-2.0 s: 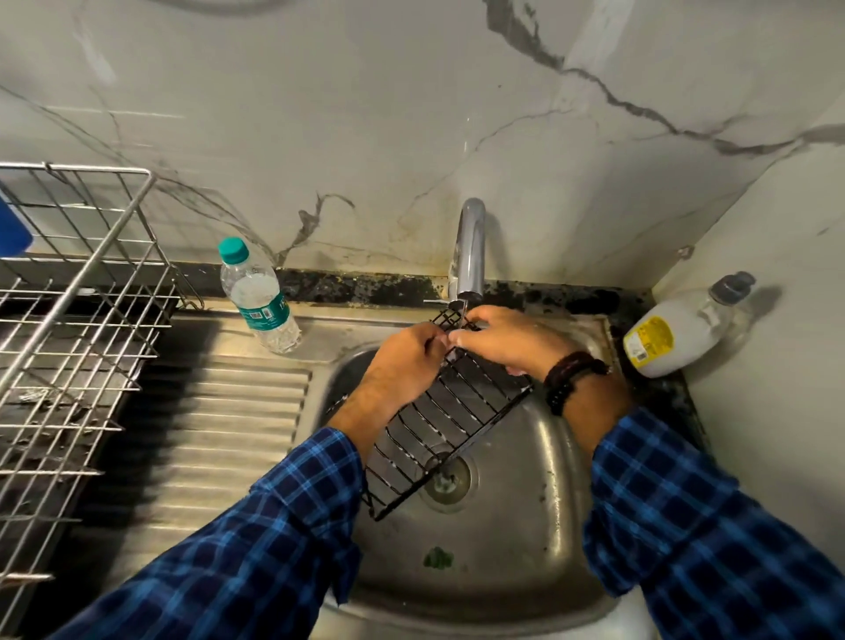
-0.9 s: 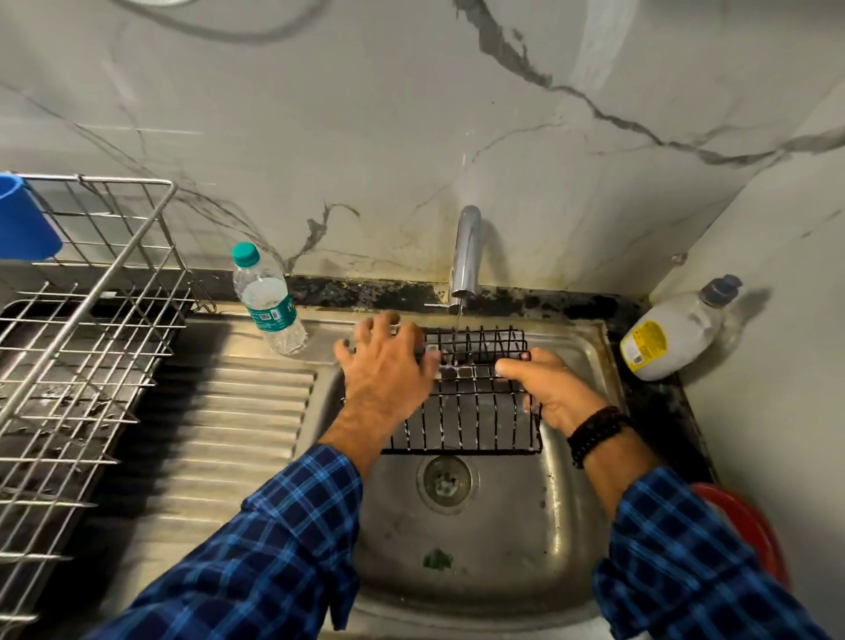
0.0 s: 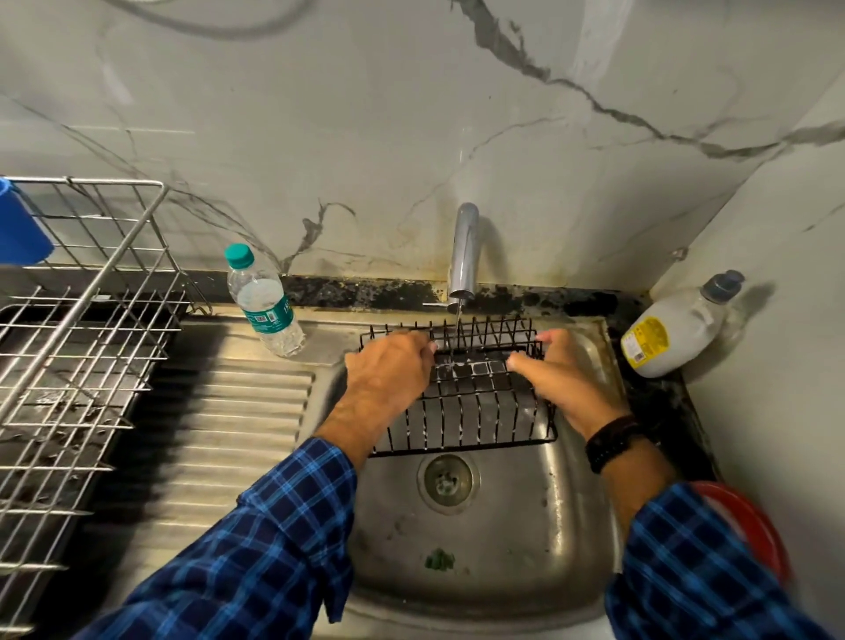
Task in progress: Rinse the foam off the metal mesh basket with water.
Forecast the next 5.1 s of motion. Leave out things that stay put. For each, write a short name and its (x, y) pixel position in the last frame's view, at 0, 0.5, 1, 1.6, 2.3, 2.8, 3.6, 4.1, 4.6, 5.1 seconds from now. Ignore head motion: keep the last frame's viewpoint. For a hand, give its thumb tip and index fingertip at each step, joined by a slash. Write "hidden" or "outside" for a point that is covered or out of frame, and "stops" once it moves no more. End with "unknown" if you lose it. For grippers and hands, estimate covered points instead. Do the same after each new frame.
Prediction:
black wire mesh basket: (456, 387) (438, 376) (431, 370) (458, 373) (463, 373) (469, 378) (491, 402) (486, 397) (503, 373) (501, 365)
left hand: (434, 345)/(426, 364) (407, 348)/(413, 348) (400, 332)/(409, 338) (423, 333)/(428, 338) (439, 342)/(444, 339) (440, 364)/(447, 341) (441, 349)/(448, 324) (412, 347)/(403, 331) (408, 366)/(413, 375) (412, 373)/(418, 371)
right hand: (507, 361)/(532, 339) (438, 386)/(431, 340) (453, 347)/(453, 314) (449, 361)/(442, 327) (454, 363)/(455, 325) (462, 371)/(464, 349) (479, 396)/(486, 380) (480, 385)/(484, 371) (504, 352)/(484, 331) (496, 339)/(473, 322)

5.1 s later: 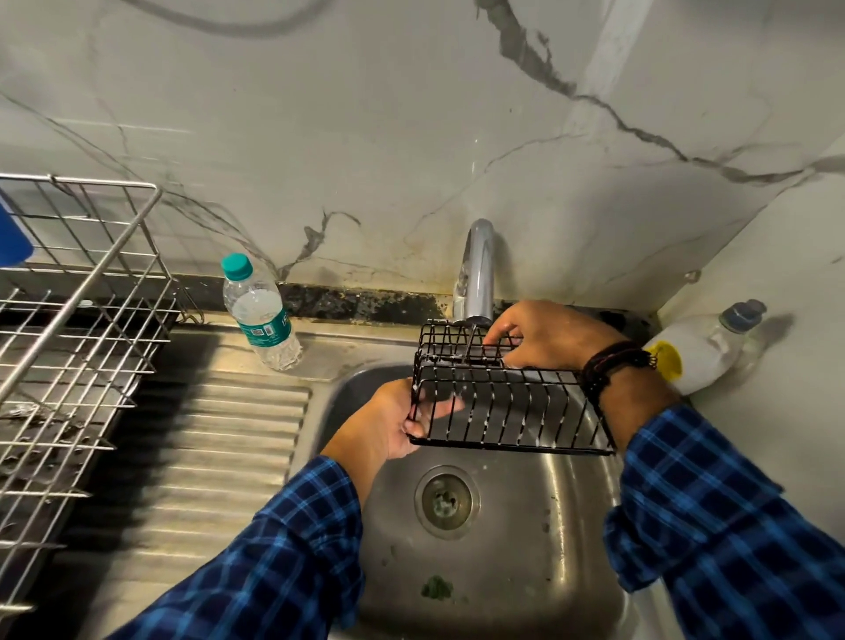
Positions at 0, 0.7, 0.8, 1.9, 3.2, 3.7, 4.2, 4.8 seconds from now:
black wire mesh basket: (511, 389) (501, 395) (508, 395) (495, 419) (468, 459) (468, 451) (461, 445) (457, 402)
left hand: (416, 393)/(423, 393) (407, 425)/(442, 432) (405, 417)/(438, 426) (367, 398)/(405, 397) (372, 357)/(399, 379) (364, 352)/(392, 376) (399, 345)/(419, 377) (429, 327)/(447, 353)
right hand: (508, 362)/(482, 343) (487, 344)/(477, 353) (475, 349)/(463, 351) (437, 390)/(431, 355) (432, 387)/(470, 338) (468, 388)/(465, 341) (467, 342)/(443, 351) (486, 341)/(465, 318)

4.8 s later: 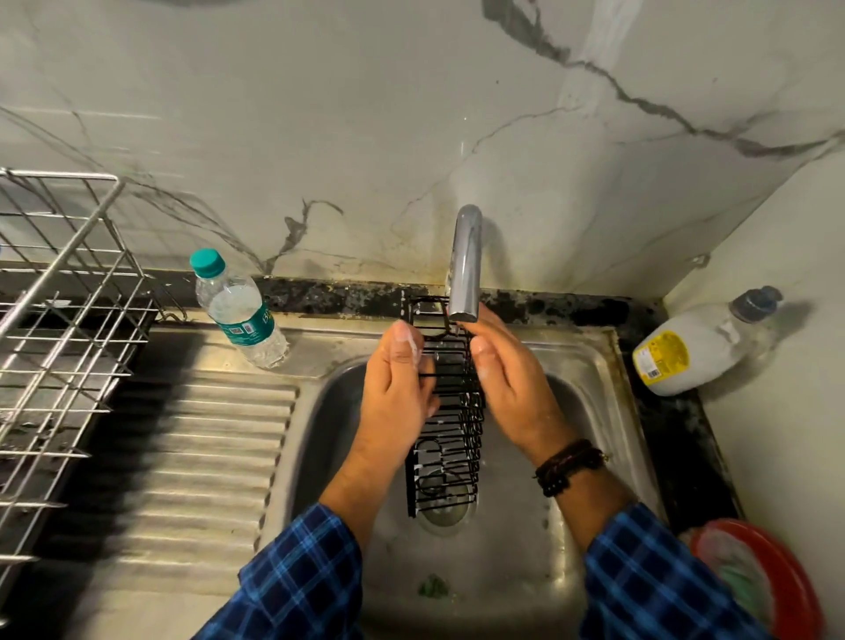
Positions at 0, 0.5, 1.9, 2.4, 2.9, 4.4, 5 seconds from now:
black wire mesh basket: (442, 404) (433, 399) (448, 355) (443, 349) (446, 339) (422, 375) (391, 415)
left hand: (408, 325)/(430, 352) (349, 322)/(381, 343) (303, 339)/(345, 336) (302, 332)/(339, 321) (313, 325)/(340, 318) (336, 340)/(323, 357) (305, 350)/(311, 347)
right hand: (474, 337)/(451, 312) (463, 400)/(464, 355) (402, 334)/(410, 292) (461, 368)/(411, 318) (472, 356)/(461, 328) (503, 361)/(517, 324) (457, 353)/(473, 353)

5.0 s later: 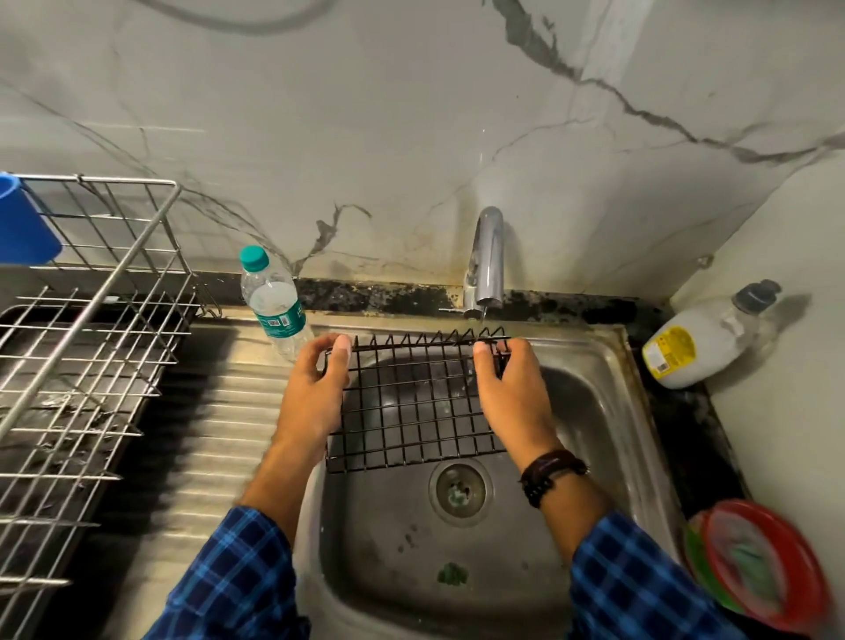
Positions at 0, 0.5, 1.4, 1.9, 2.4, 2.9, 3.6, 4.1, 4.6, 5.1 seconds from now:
black wire mesh basket: (420, 400) (422, 398) (440, 398) (449, 396) (450, 406) (434, 366) (436, 364) (443, 390) (459, 398) (456, 402)
left hand: (344, 338)/(346, 337) (321, 339)/(327, 340) (438, 327)/(425, 359) (421, 324)/(432, 357) (422, 339)/(433, 367) (457, 373)/(459, 356) (421, 406)/(450, 351) (332, 346)/(356, 360) (369, 380)/(366, 364) (374, 371)/(381, 380)
right hand: (481, 342)/(495, 345) (476, 350)/(480, 344) (460, 325)/(474, 318) (487, 321)/(498, 289) (491, 340)/(497, 306) (496, 337)/(516, 341) (485, 364)/(514, 360) (512, 401)/(518, 391) (527, 380)/(537, 391) (521, 374)/(534, 374)

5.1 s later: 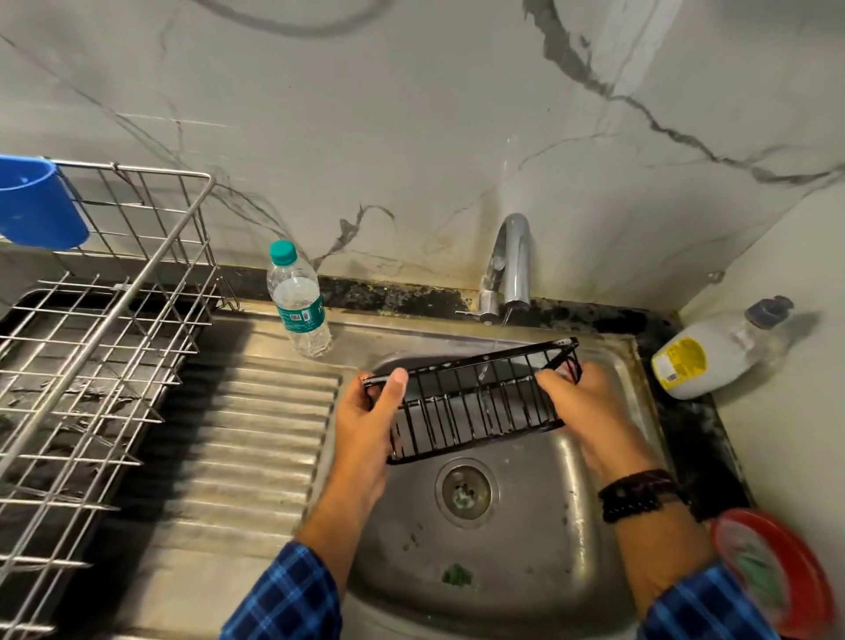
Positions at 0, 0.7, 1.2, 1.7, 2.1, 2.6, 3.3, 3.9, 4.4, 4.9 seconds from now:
black wire mesh basket: (475, 401) (494, 378) (493, 425) (520, 408) (554, 409) (542, 396) (433, 388) (478, 401) (493, 433) (534, 429)
left hand: (399, 366)/(402, 376) (386, 340)/(413, 349) (385, 375)/(404, 389) (415, 354)/(446, 368) (453, 347)/(469, 361) (441, 342)/(457, 355) (325, 377)/(335, 383) (362, 341)/(393, 350) (416, 383)/(424, 424) (427, 432)/(435, 421)
right hand: (539, 376)/(550, 377) (510, 341)/(549, 311) (494, 369)/(511, 352) (425, 363)/(437, 327) (523, 355)/(534, 342) (507, 357)/(516, 323) (511, 348)/(528, 317) (575, 401)/(567, 378) (591, 436)/(587, 392) (489, 366)/(493, 340)

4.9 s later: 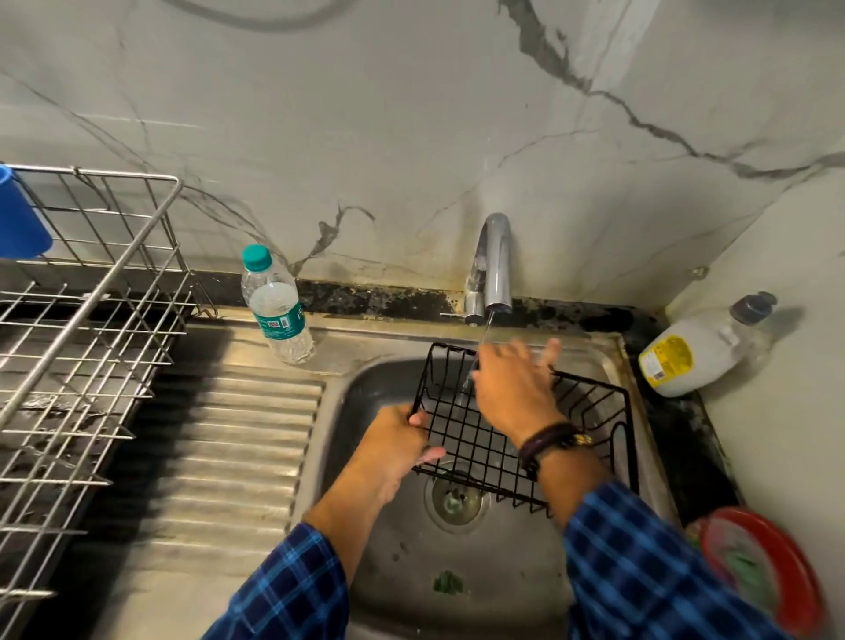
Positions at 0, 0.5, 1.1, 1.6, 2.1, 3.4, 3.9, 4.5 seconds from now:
black wire mesh basket: (522, 434) (518, 438) (456, 389) (456, 378) (474, 395) (460, 351) (441, 372) (458, 351)
left hand: (413, 440)/(420, 429) (422, 452)/(431, 441) (376, 421)/(370, 383) (381, 422)/(377, 387) (387, 444)/(389, 389) (380, 421)/(380, 372) (355, 427)/(351, 395) (356, 398)/(360, 339)
right hand: (475, 370)/(479, 343) (470, 360)/(463, 353) (540, 343)/(528, 339) (546, 398)/(552, 390) (477, 390)/(462, 397) (514, 364)/(492, 347) (508, 395)/(493, 380) (471, 379)/(461, 325)

